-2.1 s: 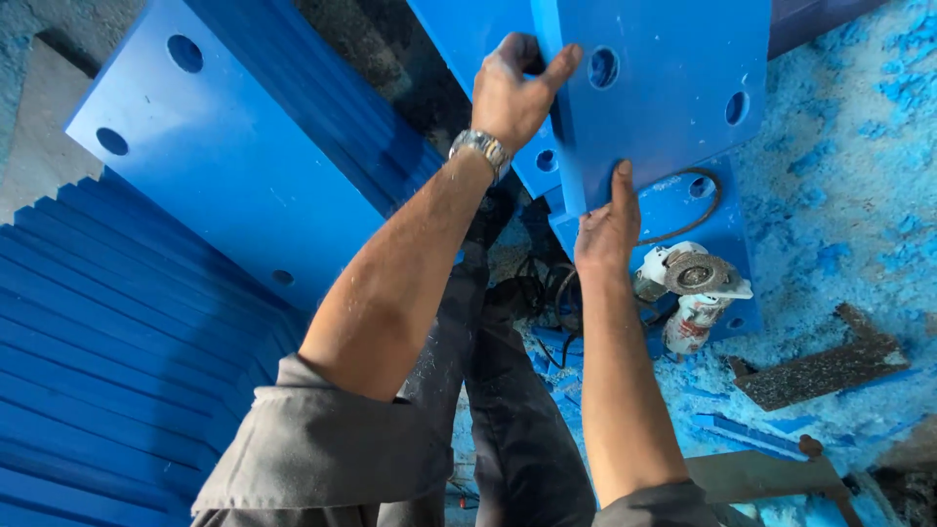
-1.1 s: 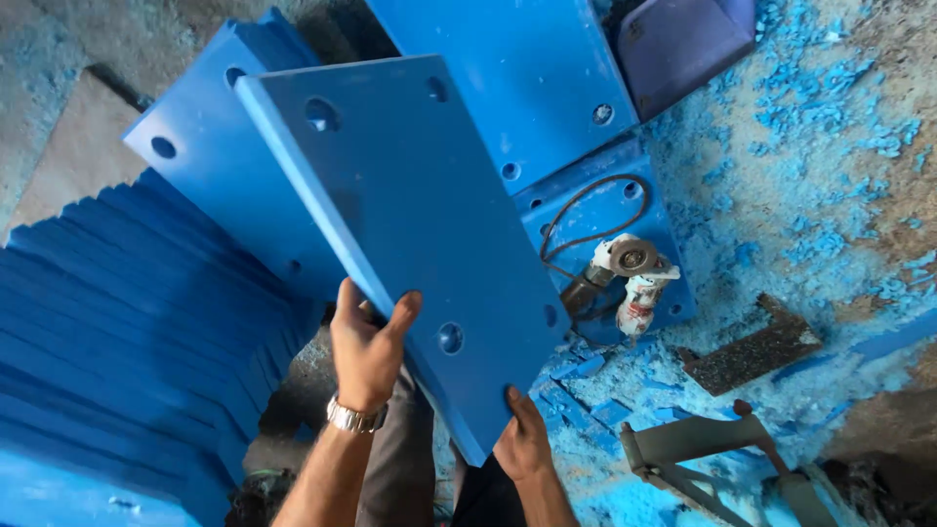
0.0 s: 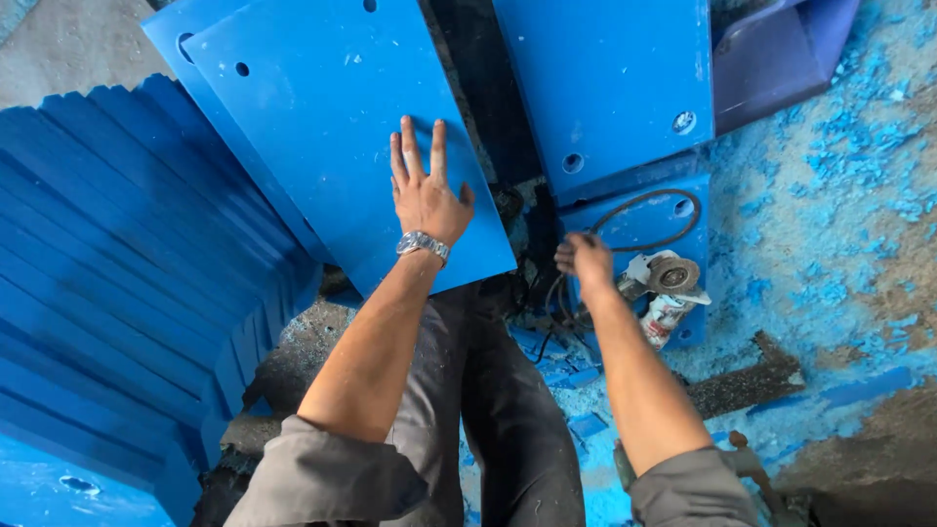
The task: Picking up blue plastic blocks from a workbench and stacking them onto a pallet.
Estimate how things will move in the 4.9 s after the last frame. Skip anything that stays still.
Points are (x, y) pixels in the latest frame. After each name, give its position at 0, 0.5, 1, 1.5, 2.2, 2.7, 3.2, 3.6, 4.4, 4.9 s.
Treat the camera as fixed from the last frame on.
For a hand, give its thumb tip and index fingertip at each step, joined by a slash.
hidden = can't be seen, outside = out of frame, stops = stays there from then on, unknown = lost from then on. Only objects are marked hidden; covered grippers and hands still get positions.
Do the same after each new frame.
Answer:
blue plastic plate with four holes: (608, 66) (614, 76) (650, 87) (666, 247) (428, 399) (357, 245) (363, 221) (257, 286) (343, 192) (339, 152)
left hand: (461, 194)/(440, 124) (439, 214)/(436, 160) (527, 181)/(512, 170) (599, 255)/(565, 211) (376, 523)/(397, 513) (316, 373)/(288, 346) (296, 306)/(314, 309) (252, 370)/(286, 343) (288, 291)/(315, 291) (365, 268)/(342, 257)
right hand: (573, 238)/(570, 237) (663, 131)/(663, 143) (689, 208)/(698, 184) (714, 417)/(709, 374) (614, 317)/(572, 278) (520, 329)/(501, 292) (470, 291)/(499, 280) (332, 470)/(385, 399) (445, 297)/(473, 254) (537, 206)/(550, 200)

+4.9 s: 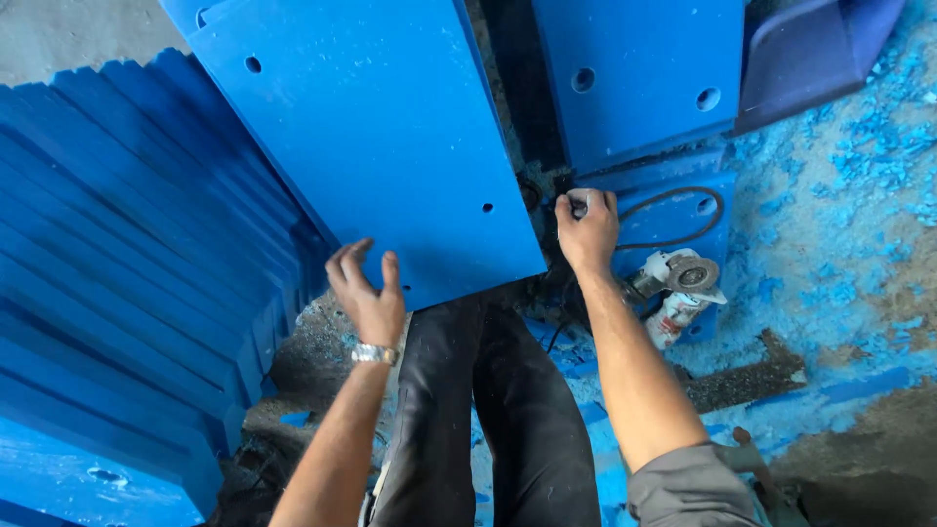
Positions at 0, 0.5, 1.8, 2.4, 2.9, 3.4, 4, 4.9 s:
blue plastic plate with four holes: (641, 59) (641, 59) (670, 64) (491, 226) (351, 159) (335, 140) stops
blue plastic plate with four holes: hidden hidden (557, 45) (557, 45) (557, 45) (557, 45) (597, 41) hidden
left hand: (392, 252)/(368, 242) (571, 298)/(562, 291) (541, 254)/(536, 251) (391, 273)/(423, 260) (289, 242)/(305, 248) (518, 261)/(501, 245) (549, 254)/(536, 238) (673, 366)/(664, 273)
right hand: (554, 192)/(566, 187) (565, 98)/(570, 84) (682, 159)/(707, 122) (586, 456)/(601, 340) (477, 248)/(484, 217) (566, 158)/(586, 141) (570, 159)/(584, 148) (652, 400)/(650, 375)

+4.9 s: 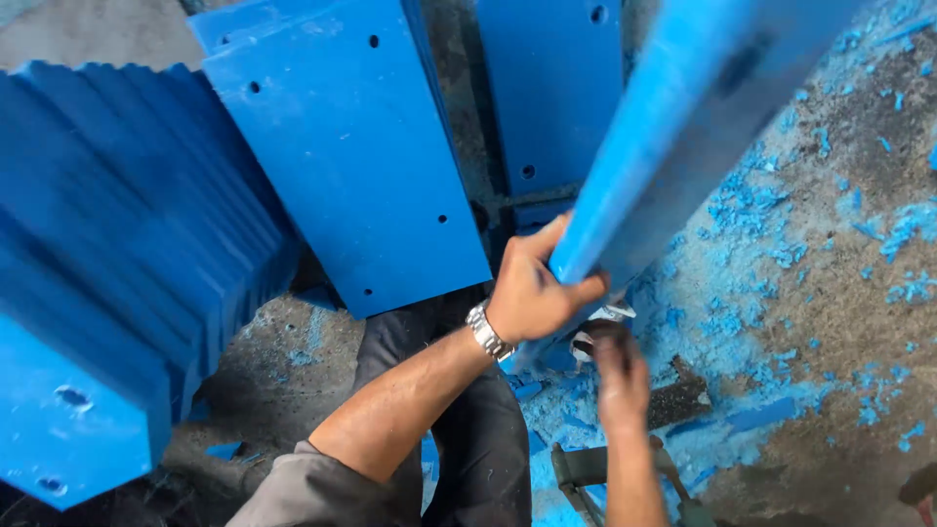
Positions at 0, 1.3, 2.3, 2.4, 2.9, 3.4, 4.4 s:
blue plastic plate with four holes: (681, 154) (338, 140) (341, 133) (341, 133) (341, 133) (341, 133) hidden
blue plastic plate with four holes: (549, 81) (549, 81) (562, 110) (570, 99) (587, 230) (608, 423) (314, 153)
left hand: (599, 275)/(593, 215) (297, 287)/(338, 265) (507, 234)/(497, 213) (530, 198)/(501, 175) (573, 244)/(564, 213) (487, 493)/(580, 505) (285, 270)/(311, 240)
right hand: (591, 350)/(590, 333) (483, 239)/(488, 233) (531, 181)/(541, 170) (535, 189)/(562, 175) (553, 383)/(580, 371) (702, 386)/(650, 364) (490, 294)/(494, 292)

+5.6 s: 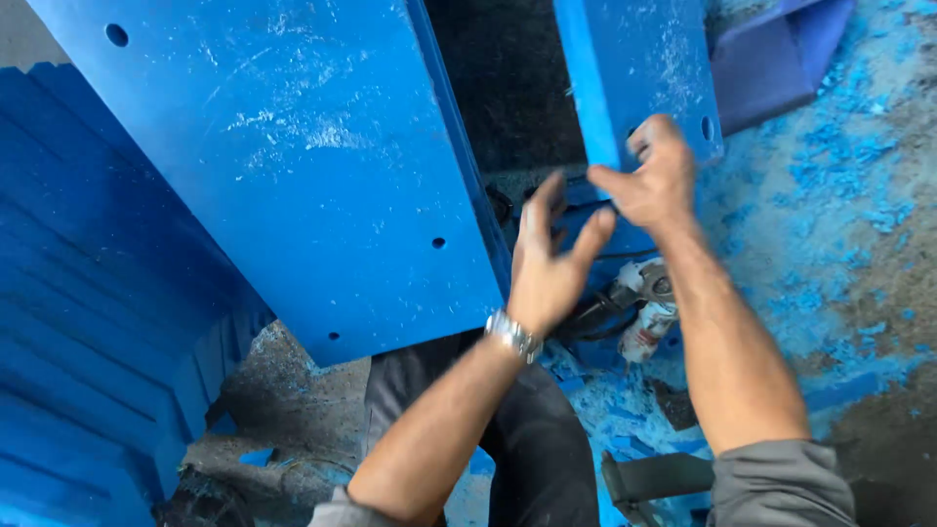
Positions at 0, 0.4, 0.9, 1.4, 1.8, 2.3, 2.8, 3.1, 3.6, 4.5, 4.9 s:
blue plastic plate with four holes: (644, 66) (644, 305) outside outside (264, 427) (264, 191) (274, 195) (347, 260) (378, 300) outside outside
left hand: (607, 225)/(554, 183) (632, 251)/(609, 249) outside outside (164, 435)/(218, 443) (112, 132)/(57, 54) (170, 25)/outside (197, 167)/(151, 145) (203, 169)/(230, 185) unknown
right hand: (595, 175)/(635, 157) (655, 507)/(695, 478) outside/(791, 514) outside/(606, 518) (528, 504)/(509, 438) (466, 380)/(447, 370) (473, 352)/(444, 325) (513, 371)/(486, 340) (557, 352)/(532, 335) outside outside

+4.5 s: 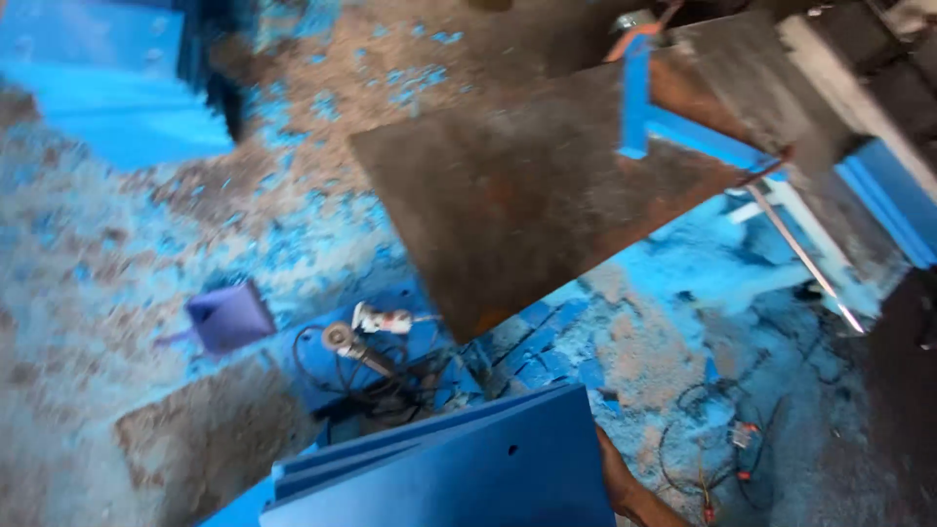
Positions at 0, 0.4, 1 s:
blue plastic plate with four holes: (454, 480) (629, 522) outside
right hand: (595, 422)/(571, 421) (788, 518)/(736, 502) outside

